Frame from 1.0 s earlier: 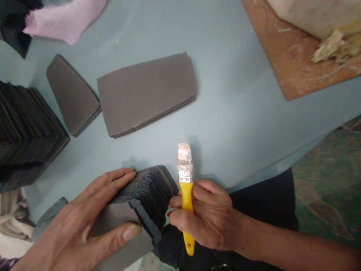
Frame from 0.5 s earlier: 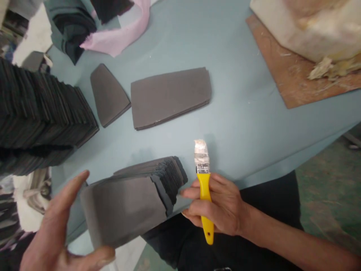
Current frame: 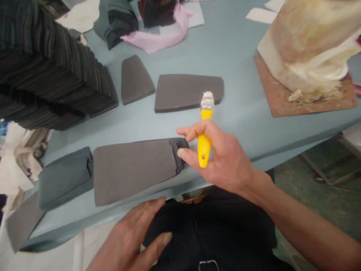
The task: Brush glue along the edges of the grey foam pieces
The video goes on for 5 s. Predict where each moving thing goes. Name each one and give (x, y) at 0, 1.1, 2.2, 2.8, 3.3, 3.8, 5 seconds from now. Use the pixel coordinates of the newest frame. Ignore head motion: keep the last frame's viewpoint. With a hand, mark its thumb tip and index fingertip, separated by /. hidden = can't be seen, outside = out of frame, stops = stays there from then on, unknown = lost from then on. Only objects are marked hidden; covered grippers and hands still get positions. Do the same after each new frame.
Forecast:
yellow-handled glue brush: (205, 128) (158, 132) (137, 141) (143, 139) stops
dark teal fabric piece: (65, 178) (65, 178) (65, 178) (65, 178) (65, 178) (65, 178) (72, 177)
right hand: (180, 152)/(188, 144) (151, 154)/(154, 144) (133, 166)/(130, 156) (133, 165)/(133, 155) (132, 164)/(133, 153) (132, 164)/(135, 153) (134, 163)/(136, 152)

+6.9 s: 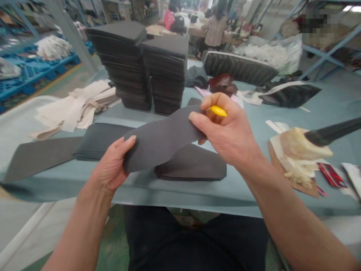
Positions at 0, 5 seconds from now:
yellow-handled glue brush: (217, 111) outside
dark teal fabric piece: (162, 139) (287, 152)
right hand: (189, 116)/(201, 109) outside/(356, 176)

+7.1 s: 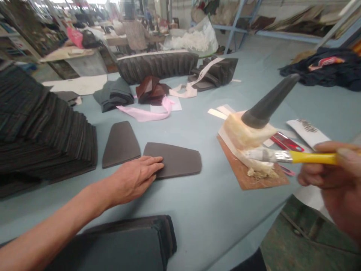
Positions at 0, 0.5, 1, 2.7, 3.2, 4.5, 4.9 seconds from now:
yellow-handled glue brush: (239, 141) (176, 131) (165, 129) (185, 130) (204, 134) (164, 128) (165, 131)
left hand: (154, 174)/(163, 169) (151, 177)/(164, 171) (149, 184)/(165, 172) (151, 183)/(164, 167) (152, 181)/(164, 167) stops

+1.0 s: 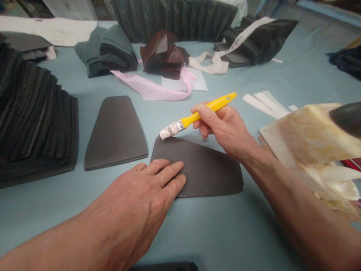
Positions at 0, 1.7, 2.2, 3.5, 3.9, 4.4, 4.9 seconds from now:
yellow-handled glue brush: (197, 116) (239, 124) (283, 137) (201, 113) (196, 119) (249, 133) (337, 157)
left hand: (161, 204)/(184, 183) (166, 203)/(185, 177) (166, 200)/(185, 177) (171, 195)/(184, 180) (168, 196)/(183, 178) (176, 203)/(182, 176) (177, 198)/(183, 174)
right hand: (196, 102)/(190, 115) (230, 115)/(222, 124) (278, 131)/(257, 138) (186, 102)/(187, 116) (184, 112)/(184, 123) (235, 126)/(231, 137) (307, 146)/(306, 167)

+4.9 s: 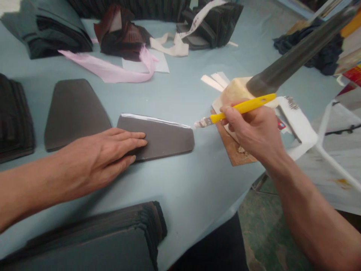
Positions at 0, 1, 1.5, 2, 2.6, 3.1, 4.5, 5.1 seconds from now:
yellow-handled glue brush: (234, 111) (142, 148) (193, 144) (242, 135) (231, 145) (251, 151) (345, 185) hidden
grey tapered foam piece: (155, 137) (155, 137) (155, 137) (155, 137) (155, 137) (155, 137) (110, 134) hidden
left hand: (136, 159)/(147, 146) (133, 116)/(144, 127) (139, 122)/(138, 130) (141, 126)/(137, 130) (136, 134)/(140, 131) (135, 150)/(141, 136) (20, 180)/outside unknown
right hand: (218, 106)/(223, 122) (119, 151)/(132, 153) (179, 144)/(181, 150) (232, 128)/(231, 140) (220, 145)/(216, 145) (243, 147)/(233, 147) (261, 178)/(287, 184) unknown

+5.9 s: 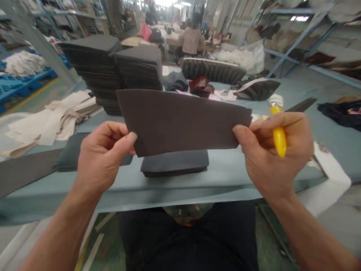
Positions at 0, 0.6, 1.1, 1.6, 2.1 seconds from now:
yellow-handled glue brush: (278, 126) (229, 149) (227, 149) stops
grey tapered foam piece: (183, 122) (179, 149) (174, 152) (174, 153) (180, 151)
left hand: (138, 135)/(127, 137) (153, 150)/(146, 147) (156, 151)/(152, 147) (153, 152)/(151, 148) (153, 153)/(152, 150)
right hand: (233, 126)/(259, 130) (207, 151)/(221, 149) unknown

